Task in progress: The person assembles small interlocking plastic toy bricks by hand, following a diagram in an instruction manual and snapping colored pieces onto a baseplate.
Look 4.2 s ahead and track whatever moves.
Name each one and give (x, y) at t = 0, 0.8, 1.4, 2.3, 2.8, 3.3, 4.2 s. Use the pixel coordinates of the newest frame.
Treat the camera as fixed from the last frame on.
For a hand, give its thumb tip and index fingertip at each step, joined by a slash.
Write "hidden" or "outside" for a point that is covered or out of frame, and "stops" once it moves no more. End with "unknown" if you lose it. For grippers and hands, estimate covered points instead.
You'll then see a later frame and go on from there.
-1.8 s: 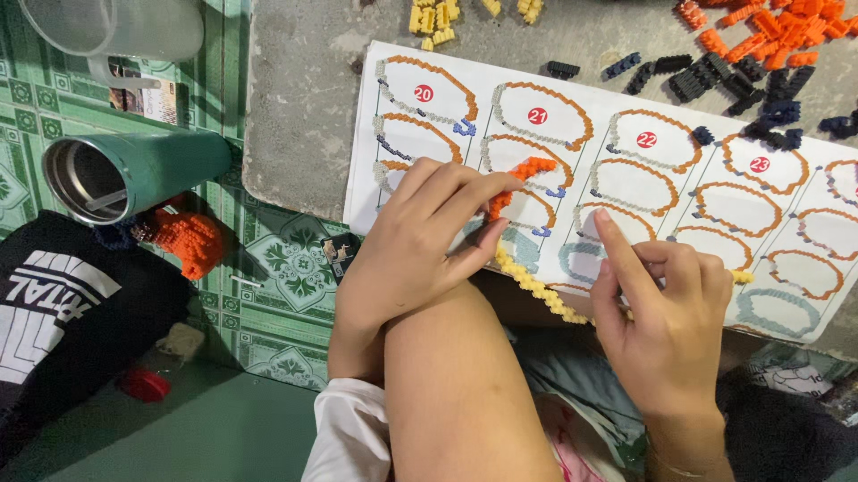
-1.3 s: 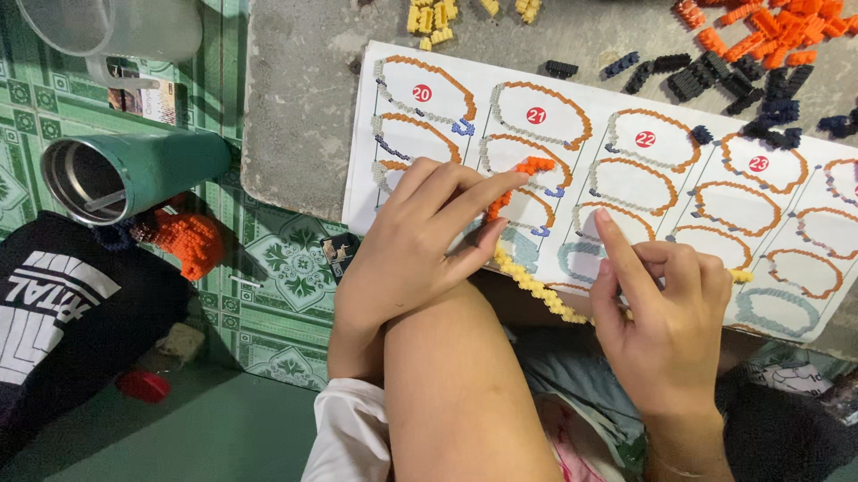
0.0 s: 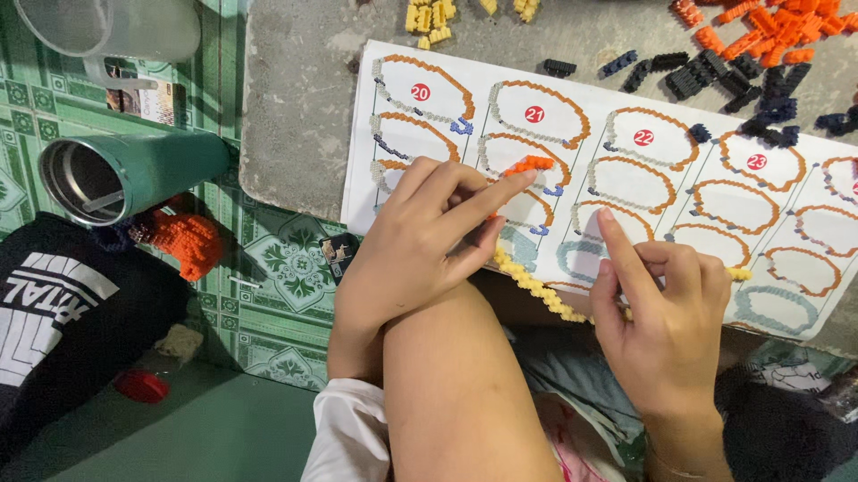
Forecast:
curved orange and yellow brick assembly: (516, 272) (518, 272) (518, 277) (535, 302) (534, 315) stops
small orange brick: hidden hidden hidden (688, 48) (572, 200) (563, 199) (559, 200)
left hand: (496, 210)/(528, 173) (493, 208)/(536, 165) (494, 208)/(532, 162) (513, 220)/(539, 186) (520, 234)/(552, 204) stops
right hand: (613, 259)/(605, 218) (611, 262)/(611, 220) (617, 266)/(610, 220) (693, 53)/(697, 54) (580, 206)/(582, 196) (576, 201)/(571, 200) (576, 199)/(571, 202)

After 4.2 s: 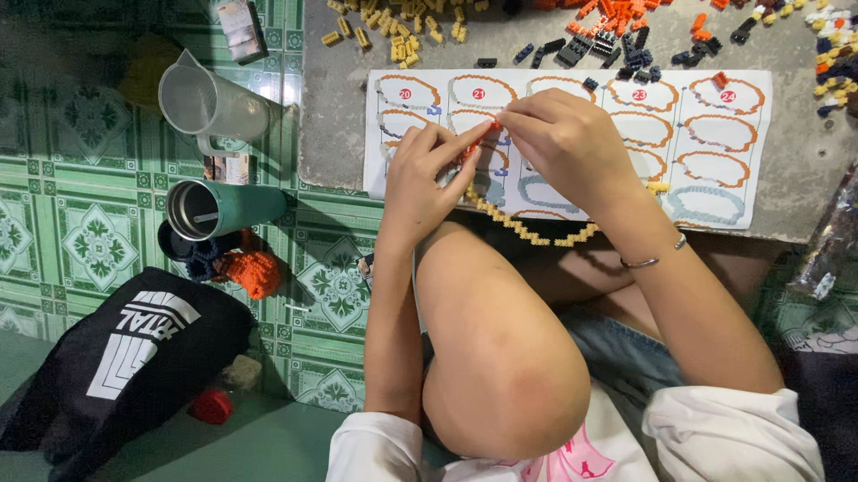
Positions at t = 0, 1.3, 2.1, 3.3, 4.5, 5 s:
curved orange and yellow brick assembly: (496, 213) (501, 218) (474, 257) (458, 208) (494, 197) (518, 151)
left hand: (475, 150)/(488, 120) (474, 150)/(489, 120) (503, 145)/(519, 129) (514, 126)/(531, 109) (504, 108)/(511, 92) (496, 104)/(498, 81)
right hand: (509, 122)/(503, 120) (508, 123)/(513, 134) (581, 154)/(560, 134) (550, 147)/(542, 129) (591, 258)/(589, 243) (670, 152)/(684, 116)

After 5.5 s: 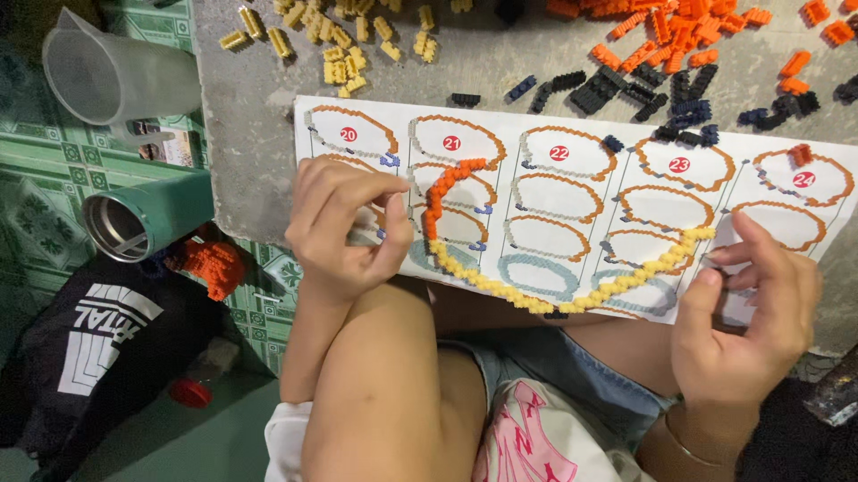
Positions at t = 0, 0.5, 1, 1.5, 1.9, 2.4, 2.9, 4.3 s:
left hand: (394, 192)/(400, 189) (427, 173)/(431, 165) (420, 166)/(423, 155) (414, 166)/(424, 159) (414, 168)/(422, 163) (410, 167)/(413, 141) (407, 170)/(351, 144) (405, 172)/(385, 185)
right hand: (716, 272)/(742, 219) (684, 249)/(701, 224) (703, 258)/(726, 216) (716, 258)/(729, 219) (719, 257)/(726, 218) (761, 275)/(803, 286) (774, 278)/(852, 264) (617, 279)/(633, 260)

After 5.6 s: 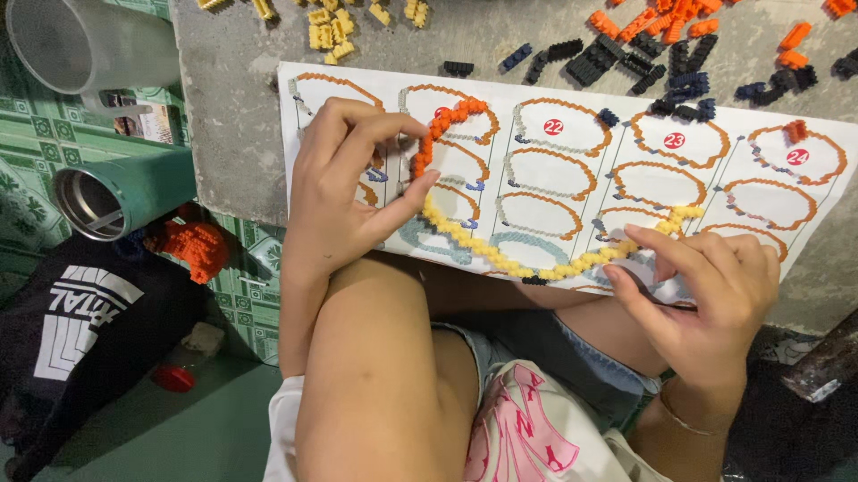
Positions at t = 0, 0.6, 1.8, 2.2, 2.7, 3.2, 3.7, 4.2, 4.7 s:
curved orange and yellow brick assembly: (466, 241) (468, 242) (460, 240) (455, 236) (452, 228) stops
left hand: (432, 163)/(418, 132) (447, 170)/(439, 98) (452, 213)/(384, 190) (417, 192)/(413, 176) (424, 191)/(414, 171) (424, 189)/(417, 160) (424, 190)/(417, 162) (423, 191)/(419, 154) (431, 186)/(425, 150)
right hand: (608, 256)/(632, 230) (633, 253)/(642, 239) (642, 248)/(639, 238) (643, 253)/(657, 230) (516, 215)/(517, 158) (515, 228)/(504, 171) (518, 234)/(524, 167) (516, 235)/(522, 169) (512, 237)/(524, 167)

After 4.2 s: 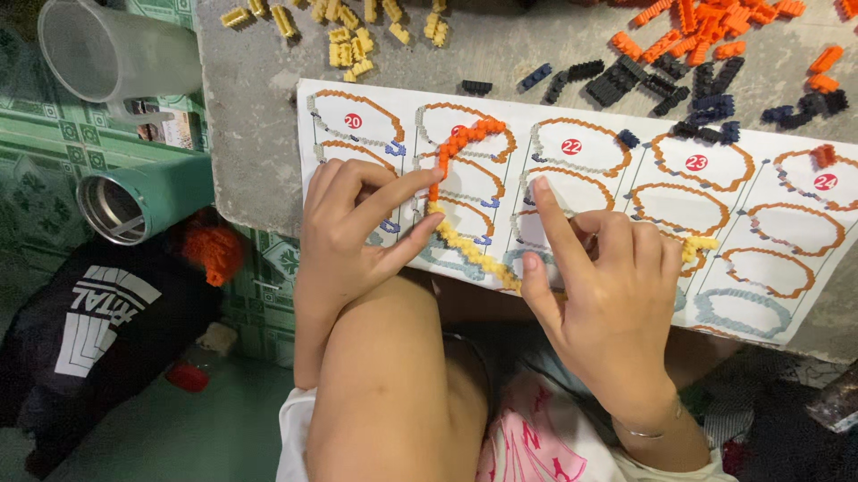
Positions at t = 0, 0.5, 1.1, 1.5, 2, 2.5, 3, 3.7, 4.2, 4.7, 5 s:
left hand: (438, 208)/(434, 172) (446, 204)/(440, 169) (444, 196)/(440, 157) (440, 195)/(442, 150) (441, 194)/(443, 152) (440, 195)/(445, 153) (435, 191)/(448, 151) (432, 193)/(448, 154) (430, 194)/(451, 156) stops

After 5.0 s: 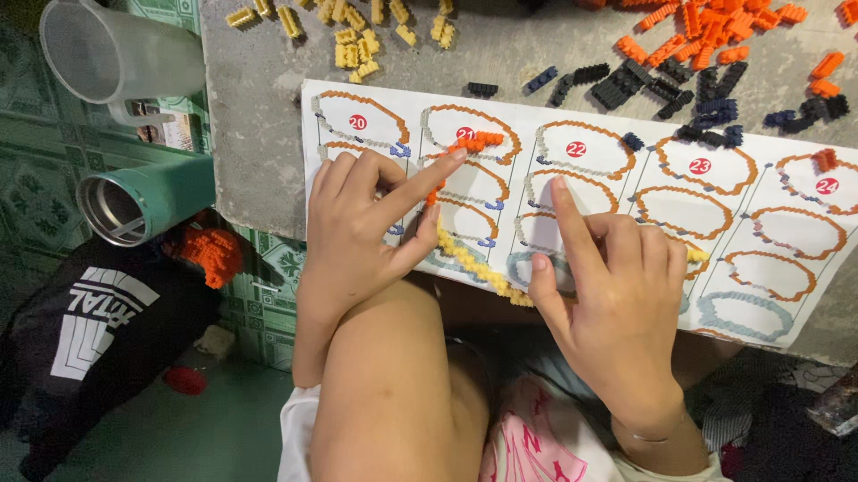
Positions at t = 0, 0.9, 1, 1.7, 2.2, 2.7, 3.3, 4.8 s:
curved orange and yellow brick assembly: (466, 258) (470, 260) (469, 259) (467, 266) (449, 259) (452, 257) (454, 257) (460, 262)
left hand: (428, 195)/(456, 154) (458, 167)/(462, 152) (458, 167)/(462, 151) (447, 187)/(433, 152) (425, 200)/(408, 179) (429, 196)/(419, 182) (428, 193)/(420, 182) (430, 194)/(434, 163)
right hand: (541, 254)/(556, 187) (536, 251)/(554, 189) (538, 249)/(553, 189) (573, 237)/(549, 194) (599, 244)/(562, 187) (588, 241)/(559, 186) (589, 227)/(557, 184) (596, 234)/(560, 183)

